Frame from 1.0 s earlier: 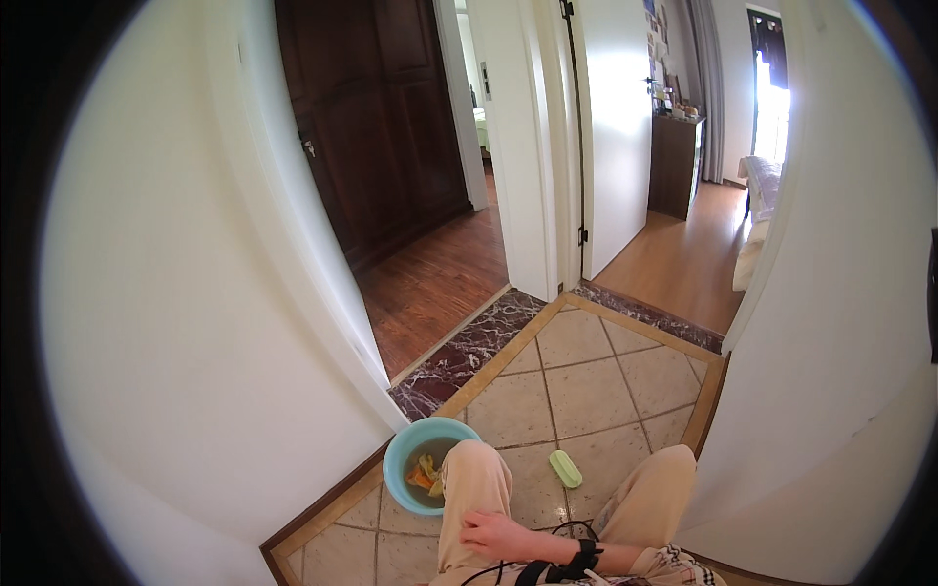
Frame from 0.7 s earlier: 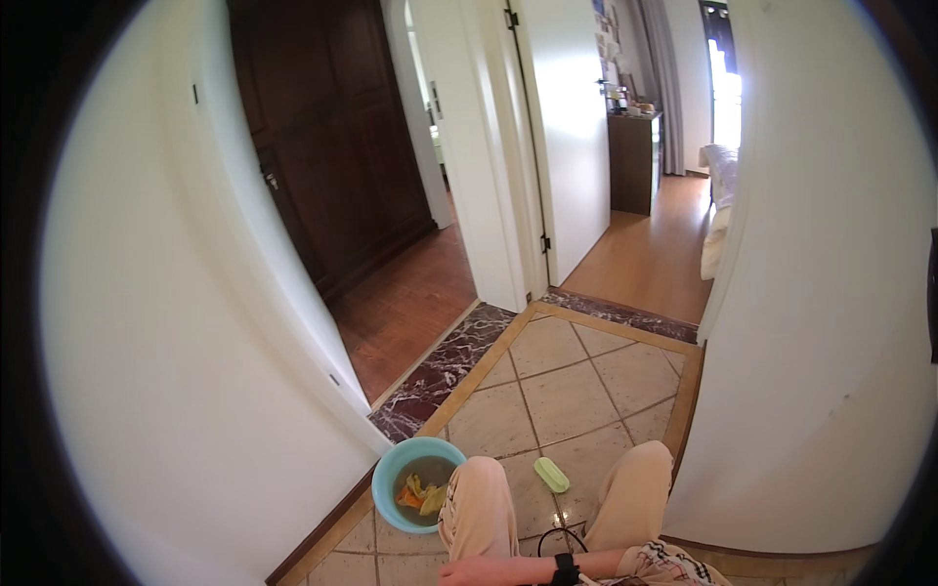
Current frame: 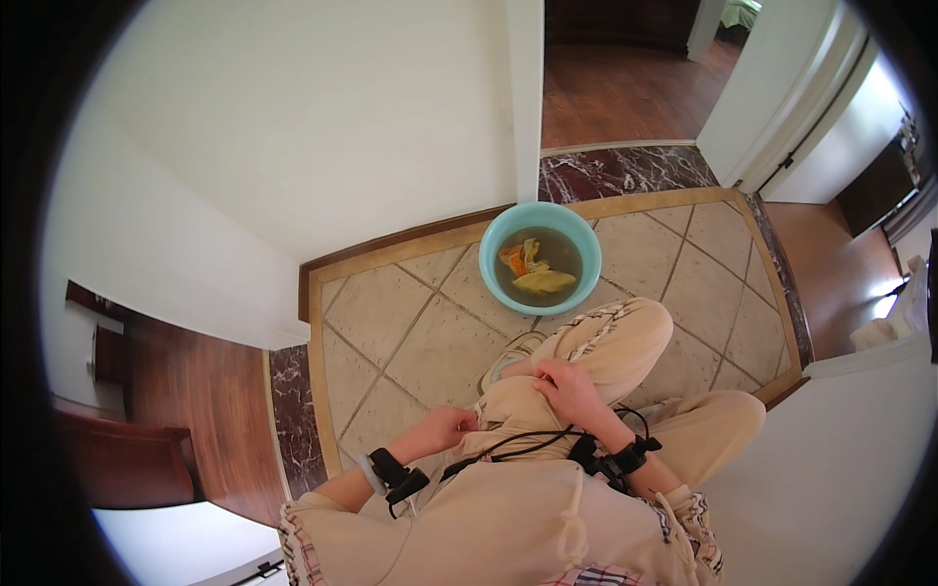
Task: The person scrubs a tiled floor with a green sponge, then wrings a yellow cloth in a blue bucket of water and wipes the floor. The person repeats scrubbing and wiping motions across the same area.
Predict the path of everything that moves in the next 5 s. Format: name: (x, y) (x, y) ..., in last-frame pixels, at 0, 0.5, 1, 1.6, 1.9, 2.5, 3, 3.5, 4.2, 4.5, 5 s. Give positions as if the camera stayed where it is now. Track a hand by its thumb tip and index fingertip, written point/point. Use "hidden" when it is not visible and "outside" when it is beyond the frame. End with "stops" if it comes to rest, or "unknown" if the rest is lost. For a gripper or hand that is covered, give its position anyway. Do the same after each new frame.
crumpled white tissue wad: hidden hidden hidden (488, 420) (461, 386) (527, 371) (533, 352) (548, 364) (542, 367) (531, 373) (494, 372)
left hand: (472, 433)/(469, 427) (488, 429)/(494, 422) (499, 420)/(503, 408) (488, 424)/(479, 414) (445, 394)/(436, 382) (533, 379)/(540, 353) (529, 353)/(535, 329) (520, 346)/(533, 348) (536, 374)/(531, 351) (532, 391)/(541, 354) (502, 382)/(503, 356)
right hand: (535, 389)/(532, 377) (519, 409)/(519, 396) (526, 401)/(531, 393) (532, 393)/(538, 387) (528, 392)/(531, 381) (545, 361)/(546, 347) (583, 330)/(578, 333) (576, 335)/(581, 336) (576, 363)/(596, 354) (568, 376)/(568, 360) (601, 335)/(603, 335)

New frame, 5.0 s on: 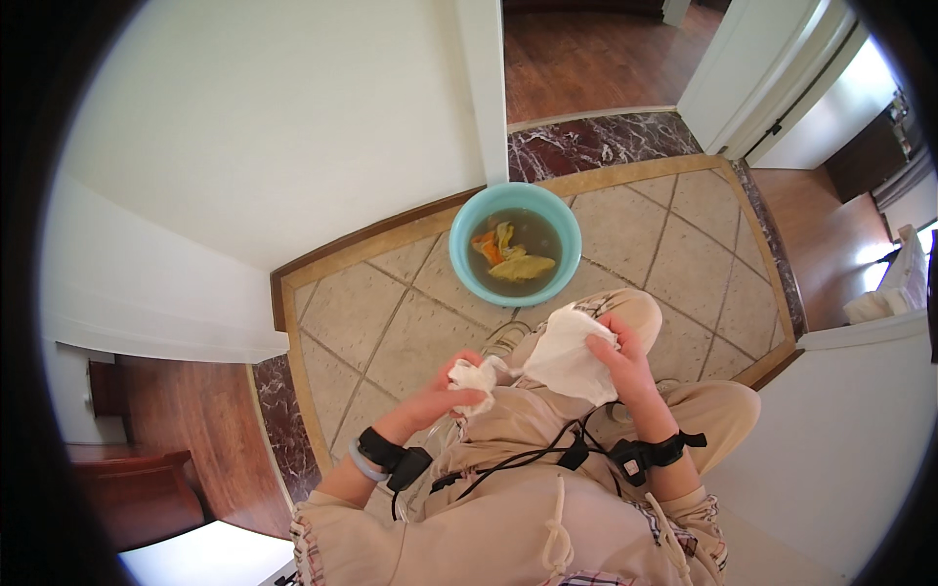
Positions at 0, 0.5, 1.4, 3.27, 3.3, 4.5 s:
crumpled white tissue wad: (472, 384) (460, 430) (474, 438) hidden hidden hidden
white tissue sheet: (572, 355) (638, 510) hidden hidden hidden (743, 357)
left hand: (481, 395)/(482, 365) (465, 445)/(479, 430) (455, 439)/(480, 427) (474, 426)/(490, 414) (479, 424)/(500, 407) (720, 353)/(728, 330)
right hand: (585, 341)/(588, 339) (757, 498)/(689, 490) outside outside (696, 580)/(660, 572) (756, 369)/(779, 332)

